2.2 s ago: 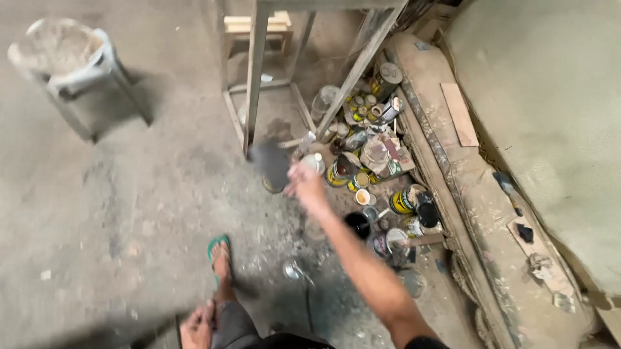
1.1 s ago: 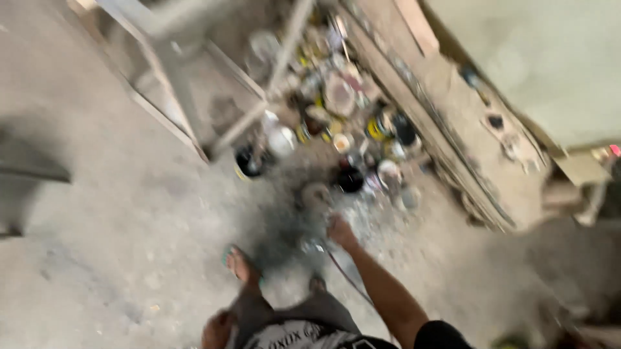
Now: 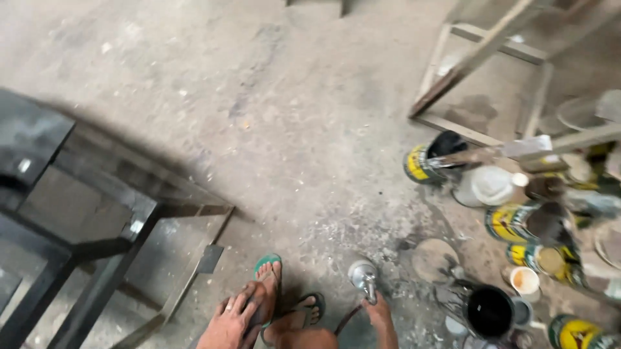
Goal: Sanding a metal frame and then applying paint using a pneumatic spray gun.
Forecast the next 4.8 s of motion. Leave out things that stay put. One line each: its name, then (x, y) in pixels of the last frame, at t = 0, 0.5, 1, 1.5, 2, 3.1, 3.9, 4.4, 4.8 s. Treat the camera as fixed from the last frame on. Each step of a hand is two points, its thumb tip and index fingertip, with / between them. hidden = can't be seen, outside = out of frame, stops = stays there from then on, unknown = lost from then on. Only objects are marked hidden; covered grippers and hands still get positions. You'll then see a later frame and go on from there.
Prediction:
silver spray gun with red air hose: (364, 277) (357, 326) outside hidden hidden outside outside outside outside
black metal frame with legs: (34, 286) (34, 286) (34, 286) (34, 286) (34, 286) (34, 286) (34, 286) (34, 286) (6, 274)
left hand: (258, 328)/(261, 291) (261, 336)/(259, 318) outside outside outside outside outside outside outside/(8, 348)

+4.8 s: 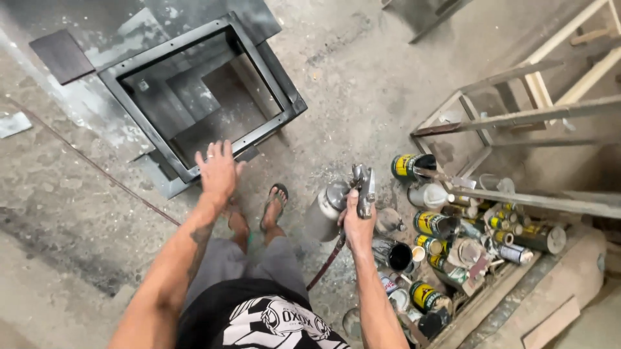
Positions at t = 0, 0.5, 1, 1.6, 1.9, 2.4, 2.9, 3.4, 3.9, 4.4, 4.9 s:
silver spray gun with red air hose: (343, 200) (346, 184) (334, 174) (251, 113) (216, 124) (223, 128) (222, 131) (211, 133) (207, 146) (231, 146) (262, 121)
black metal frame with legs: (197, 97) (188, 78) (180, 54) (169, 36) (164, 38) (165, 38) (165, 40) (164, 35) stops
left hand: (241, 165)/(229, 143) (204, 128)/(197, 116) (167, 66)/(162, 58) (127, 21)/(126, 13) (125, 19)/(123, 12) (124, 18)/(121, 12) (124, 17)/(121, 12) (123, 14)/(119, 7) stops
right hand: (354, 193)/(346, 202) (354, 171)/(346, 184) (337, 162)/(338, 171) (245, 110)/(257, 120) (208, 124)/(213, 128) (217, 128)/(221, 130) (216, 131)/(222, 135) (204, 133)/(209, 136) (197, 144)/(205, 149) (226, 149)/(232, 149) (256, 120)/(260, 123)

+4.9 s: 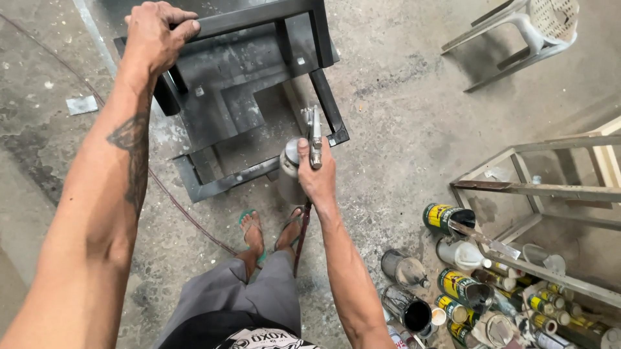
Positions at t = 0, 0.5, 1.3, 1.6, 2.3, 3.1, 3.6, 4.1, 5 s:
silver spray gun with red air hose: (305, 145) (302, 161) (298, 160) (290, 149) (293, 193) (327, 209) (289, 201) (250, 166) (233, 176)
left hand: (198, 22)/(195, 17) (197, 24)/(195, 20) (198, 18)/(196, 15) (197, 21)/(194, 17) (205, 37)/(199, 30) (204, 36)/(200, 27) (199, 23)/(195, 19) (204, 30)/(200, 28) (208, 37)/(204, 34)
right hand: (299, 145)/(302, 147) (299, 158)/(301, 160) (285, 168)/(289, 171) (273, 151)/(280, 158) (308, 195)/(297, 203) (340, 209)/(329, 215) (279, 202)/(288, 196) (237, 169)/(243, 170) (214, 178)/(229, 176)

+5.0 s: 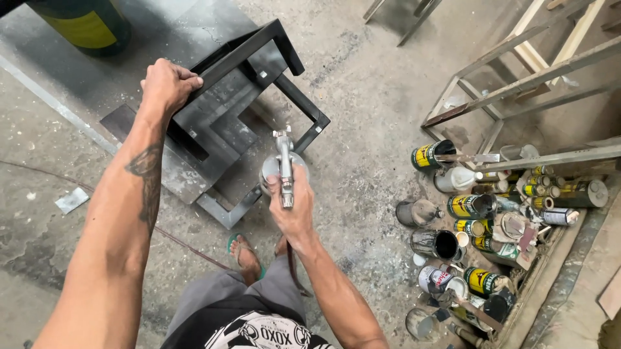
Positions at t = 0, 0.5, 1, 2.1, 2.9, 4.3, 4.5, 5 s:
silver spray gun with red air hose: (283, 171) (291, 181) (326, 224) (352, 250) (343, 251) (208, 243) (182, 201) (208, 162)
black metal frame with legs: (223, 80) (224, 81) (226, 99) (241, 130) (244, 130) (275, 89) (286, 85) (283, 84)
left hand: (204, 80)/(198, 80) (206, 84)/(201, 83) (230, 115)/(225, 120) (274, 181)/(268, 180) (217, 173)/(218, 171) (303, 89)/(299, 76) (306, 84)/(306, 74) (301, 80)/(300, 67)
right hand: (272, 177)/(279, 173) (281, 186)/(287, 185) (324, 213)/(330, 219) (359, 241)/(362, 242) (352, 241)/(356, 243) (209, 251)/(225, 247) (179, 214)/(179, 212) (212, 173)/(204, 173)

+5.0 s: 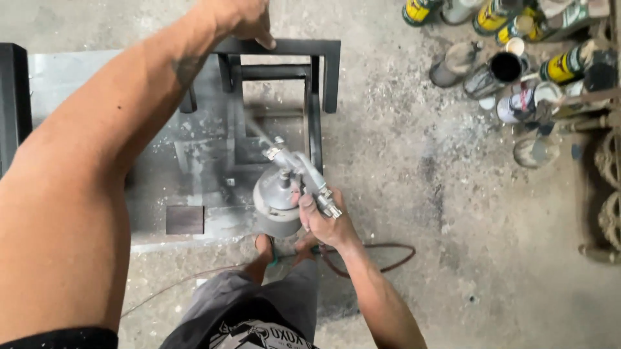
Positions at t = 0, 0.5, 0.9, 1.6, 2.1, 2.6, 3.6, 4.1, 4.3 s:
silver spray gun with red air hose: (289, 189) (315, 163) (321, 191) (269, 161) (249, 154) (251, 165) (240, 198) (214, 185) (220, 193)
left hand: (275, 46)/(262, 36) (280, 43)/(271, 33) (281, 43)/(269, 32) (289, 49)/(261, 37) (288, 49)/(262, 38) (291, 48)/(266, 32) (287, 45)/(273, 35) (290, 48)/(269, 37) (289, 45)/(275, 33)
right hand: (303, 196)/(292, 200) (332, 170)/(315, 164) (330, 191)/(316, 189) (260, 158)/(271, 162) (237, 148)/(254, 153) (238, 161)/(253, 168) (226, 204)/(238, 202) (198, 185)/(215, 190) (204, 193)/(219, 200)

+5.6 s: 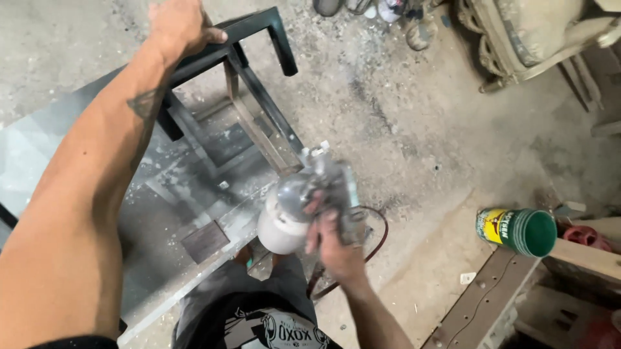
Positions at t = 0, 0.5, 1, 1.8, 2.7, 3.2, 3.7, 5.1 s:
silver spray gun with red air hose: (307, 206) (326, 222) (328, 216) (328, 194) (371, 177) (403, 176) (416, 178) outside
black metal frame with legs: (213, 60) (214, 59) (213, 59) (213, 56) (216, 61) (238, 98) (237, 116) (247, 107)
left hand: (230, 36)/(201, 37) (229, 39)/(197, 43) (232, 47)/(210, 47) (221, 35)/(203, 25) (236, 50)/(219, 49) (278, 144)/(262, 141) (271, 165)/(270, 161) (326, 26)/(319, 22)
right hand: (329, 209)/(313, 196) (349, 205)/(334, 210) (347, 226)/(332, 216) (351, 201)/(325, 191) (386, 186)/(375, 186) (409, 177)/(397, 176) (428, 175)/(430, 195) outside

